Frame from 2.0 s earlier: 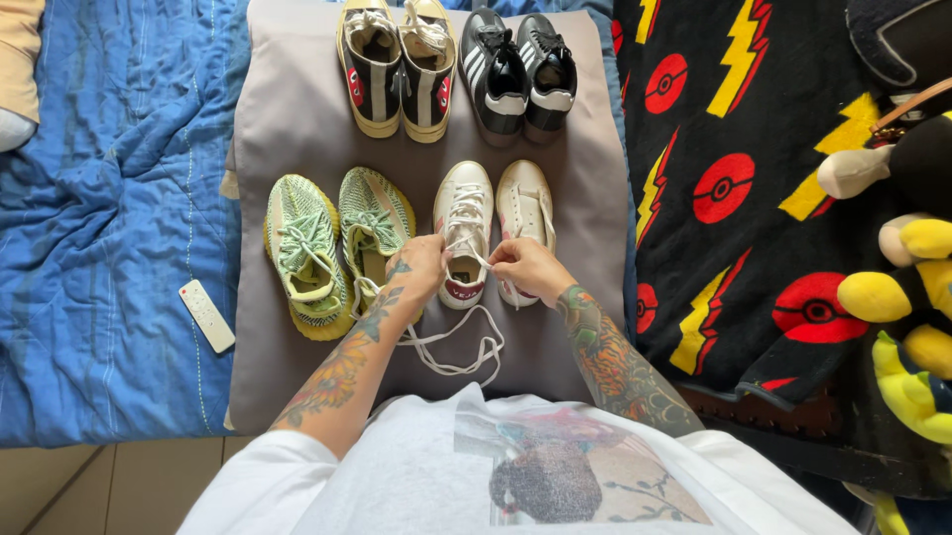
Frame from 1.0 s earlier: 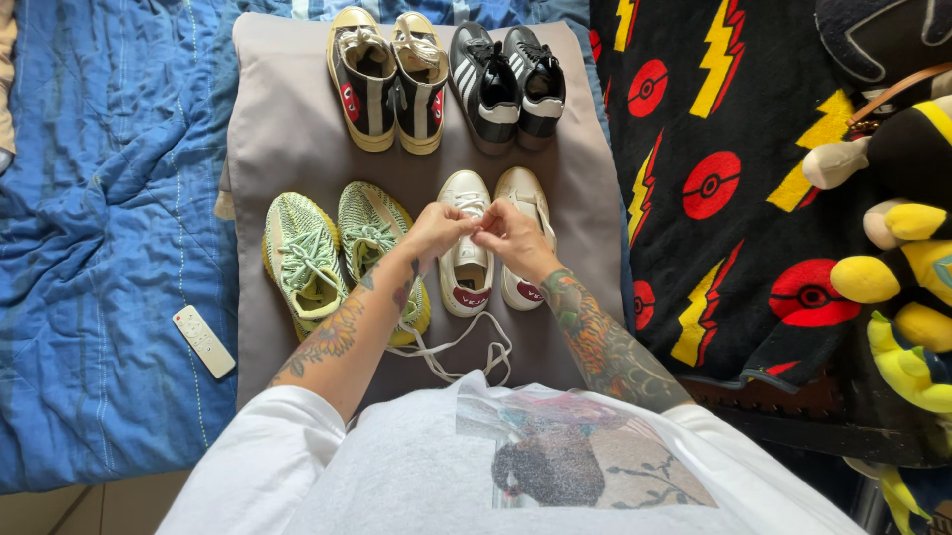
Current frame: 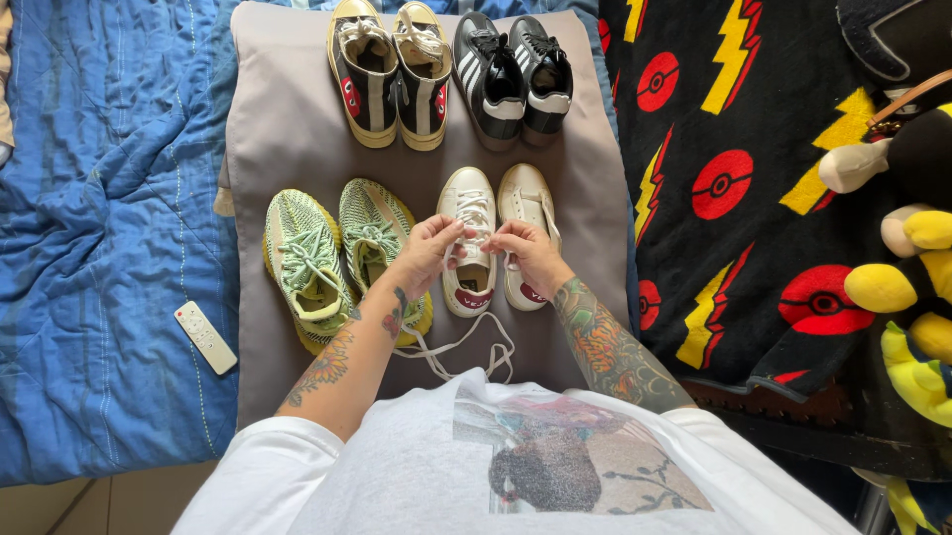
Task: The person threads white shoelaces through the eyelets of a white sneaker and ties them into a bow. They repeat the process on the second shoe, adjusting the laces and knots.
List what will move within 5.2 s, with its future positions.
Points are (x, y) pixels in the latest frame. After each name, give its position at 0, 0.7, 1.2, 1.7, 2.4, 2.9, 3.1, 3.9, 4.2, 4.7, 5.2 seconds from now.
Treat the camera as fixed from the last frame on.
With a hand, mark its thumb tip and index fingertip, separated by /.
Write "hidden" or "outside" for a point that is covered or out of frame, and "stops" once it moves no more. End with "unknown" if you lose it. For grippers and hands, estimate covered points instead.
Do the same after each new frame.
white sneaker with maroon heel: (469, 241) (469, 241) (468, 240) (469, 235) (469, 235) (473, 242) (471, 240) (486, 252) (497, 251) (491, 254) (461, 255)
white shoelace: (472, 230) (470, 226) (471, 232) (473, 234) (472, 224) (473, 227) (472, 225) (498, 215) (514, 201) (501, 245) (479, 235)
left hand: (463, 228)/(465, 231) (457, 242)/(459, 235) (461, 244)/(458, 237) (463, 334)/(465, 320) (467, 234)/(453, 221) (461, 254)/(445, 230) (461, 245)/(446, 226) (463, 248)/(459, 232) (485, 239)/(475, 231) (480, 244)/(475, 226) (448, 242)/(463, 218)
right hand: (493, 240)/(490, 243) (495, 234)/(489, 228) (488, 272)/(497, 261) (498, 329)/(489, 315) (482, 238)/(482, 213) (465, 228)/(457, 222) (467, 234)/(463, 229) (509, 182)/(507, 176) (553, 145)/(552, 150) (498, 223)/(489, 218) (526, 208)/(530, 205)

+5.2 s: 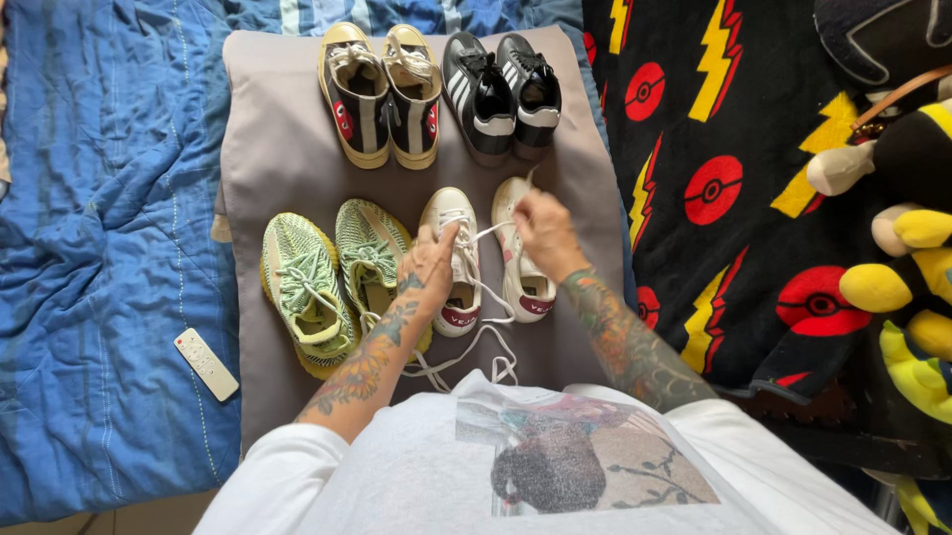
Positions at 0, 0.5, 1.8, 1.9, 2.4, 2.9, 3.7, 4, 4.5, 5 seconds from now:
white sneaker with maroon heel: (454, 262) (451, 251) (450, 224) (461, 229) (481, 210) (477, 216) (472, 244) (476, 241) (469, 223) (472, 237)
white shoelace: (470, 241) (453, 260) (455, 211) (460, 211) (464, 211) (478, 192) (473, 216) (478, 221) (483, 198) (473, 211)
left hand: (441, 249)/(454, 226) (455, 237)/(460, 231) (477, 252)/(440, 258) (491, 251)/(459, 215) (447, 226)/(440, 222) (447, 226)/(430, 211) (457, 232)/(435, 210) (452, 220)/(445, 213) (443, 222)/(433, 212) (461, 223)/(450, 215)
right hand: (514, 212)/(518, 209) (468, 308)/(456, 311) (487, 244)/(495, 240) (489, 244)/(498, 242) (513, 229)/(516, 231) (499, 242)/(497, 249) (484, 222)/(481, 219) (499, 233)/(500, 219) (549, 177)/(557, 179) (473, 223)/(478, 212)

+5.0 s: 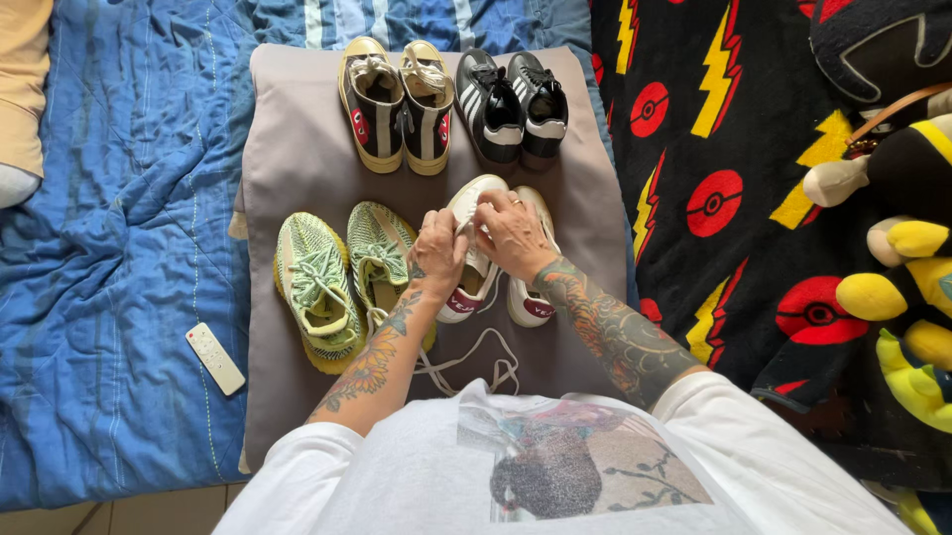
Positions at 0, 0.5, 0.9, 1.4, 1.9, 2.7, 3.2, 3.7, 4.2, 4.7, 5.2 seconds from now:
white sneaker with maroon heel: (473, 248) (454, 255) (463, 257) (472, 260) (474, 250) (461, 260) (466, 261) (466, 265) (459, 242) (471, 249) (476, 245)
white shoelace: (474, 223) (466, 231) (473, 230) (485, 232) (490, 224) (464, 230) (466, 227) (466, 232) (454, 229) (476, 219) (485, 246)
left hand: (463, 235)/(453, 227) (444, 248)/(435, 236) (466, 249)/(472, 237) (480, 252)/(478, 246) (494, 253)/(494, 249) (457, 260)/(449, 249) (462, 249)/(463, 241) (453, 250)/(457, 246) (454, 257)/(455, 249) (480, 247)/(475, 241) (463, 275)/(490, 279)
right hand: (474, 234)/(479, 224) (520, 186)/(526, 172) (483, 252)/(493, 255) (496, 248)/(504, 253) (507, 243)/(510, 249) (476, 249)/(470, 241) (476, 244)/(478, 239) (485, 260)/(471, 244) (482, 239)/(494, 236) (498, 230)/(502, 223) (512, 237)/(515, 234)

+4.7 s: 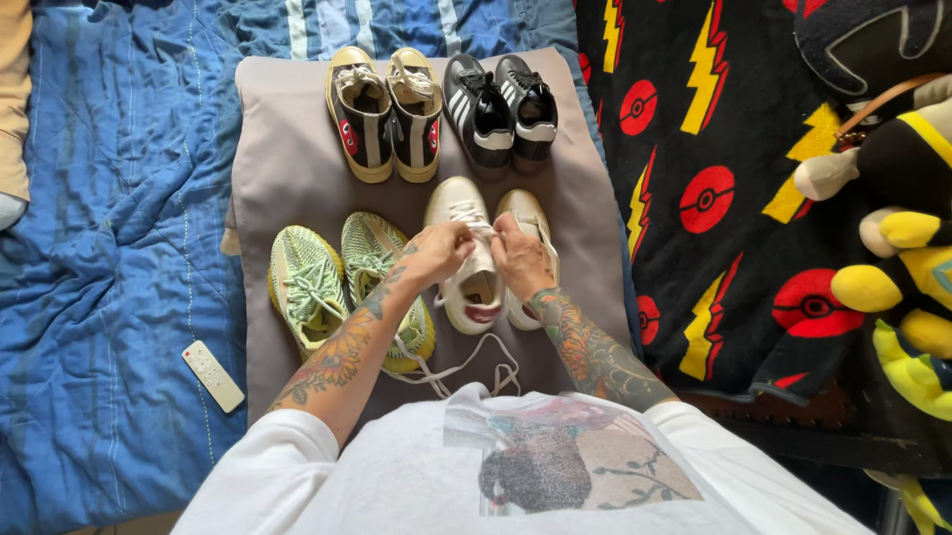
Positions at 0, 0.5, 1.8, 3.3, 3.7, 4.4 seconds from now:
white sneaker with maroon heel: (466, 254) (471, 250) (439, 222) (465, 255) (477, 269) (460, 246)
white shoelace: (470, 224) (475, 255) (427, 226) (475, 229) (497, 227) (463, 236)
left hand: (475, 252)/(470, 246) (454, 285)/(481, 288) (400, 225)/(397, 222) (455, 248)/(446, 246) (468, 277)/(465, 266) (445, 251)/(436, 232)
right hand: (492, 235)/(496, 227) (506, 241)/(510, 238) (460, 337)/(464, 326) (493, 177)/(479, 171) (519, 140)/(516, 133) (482, 241)/(491, 243)

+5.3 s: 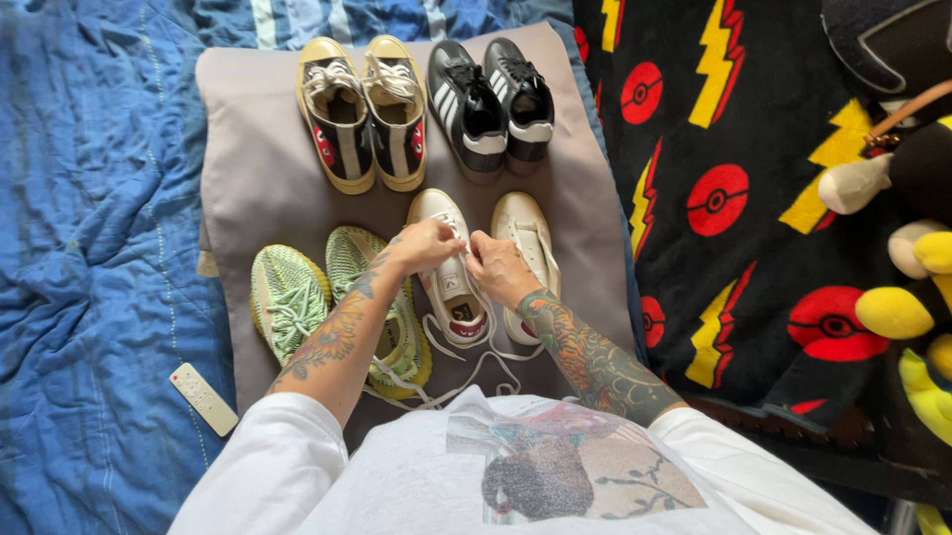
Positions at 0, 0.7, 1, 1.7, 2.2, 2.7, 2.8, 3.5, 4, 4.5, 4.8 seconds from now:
white sneaker with maroon heel: (449, 269) (445, 286) (429, 251) (477, 274) (449, 294) (461, 290) (465, 289) (463, 268) (479, 271) (433, 259) (462, 284)
white shoelace: (452, 242) (449, 293) (450, 275) (488, 331) (455, 263) (459, 271) (464, 263) (459, 236) (472, 253) (463, 303) (467, 256)
left hand: (459, 249)/(454, 249) (471, 273)/(468, 271) (448, 302)/(431, 293) (478, 425)/(463, 413) (442, 278)/(432, 273) (438, 270)/(428, 269) (456, 272)/(448, 269) (448, 254)/(440, 249) (465, 264)/(461, 254) (417, 245)/(411, 244) (450, 267)/(441, 256)
right hand: (473, 252)/(478, 253) (480, 269)/(483, 264) (489, 261)/(493, 262) (519, 267)/(519, 265) (476, 276)/(475, 269) (478, 303)/(480, 293) (474, 293)/(477, 281) (457, 241)/(461, 240) (482, 272)/(494, 264) (503, 453)/(495, 455) (474, 276)/(488, 251)

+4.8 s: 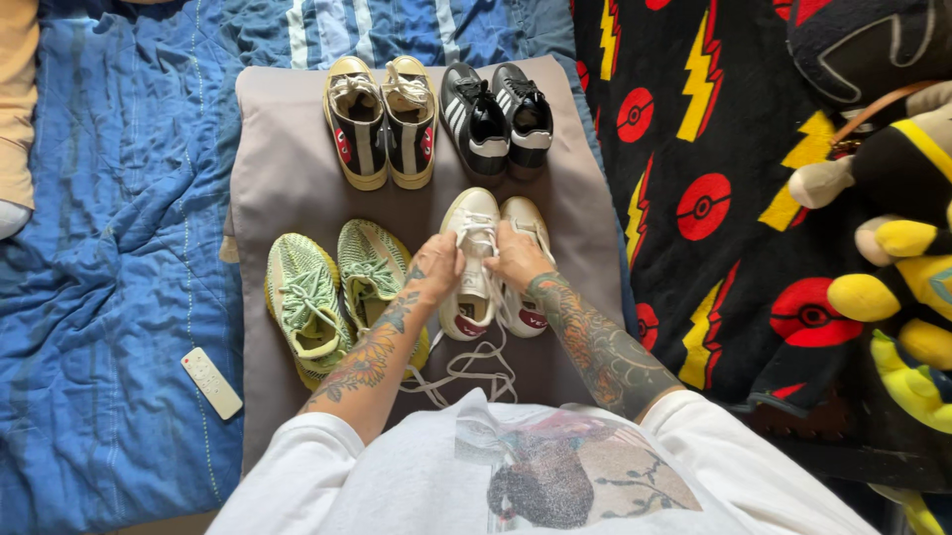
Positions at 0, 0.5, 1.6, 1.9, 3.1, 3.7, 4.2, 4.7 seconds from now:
white sneaker with maroon heel: (470, 265) (464, 271) (468, 269) (475, 276) (479, 282) (477, 279) (483, 284) (478, 298)
white shoelace: (476, 238) (473, 256) (457, 242) (483, 257) (479, 260) (476, 259) (488, 272) (489, 279)
left hand: (460, 249)/(452, 239) (459, 238)/(460, 237) (402, 211)/(402, 211) (476, 249)/(479, 241) (477, 269)/(465, 241) (461, 267)/(454, 243) (473, 268)/(472, 251) (471, 278)/(469, 262)
right hand: (482, 256)/(496, 234) (502, 260)/(505, 235) (499, 252)/(495, 256) (498, 256)/(497, 258) (488, 247)/(486, 243) (475, 248)/(481, 247) (483, 254)/(483, 250) (495, 247)/(482, 240)

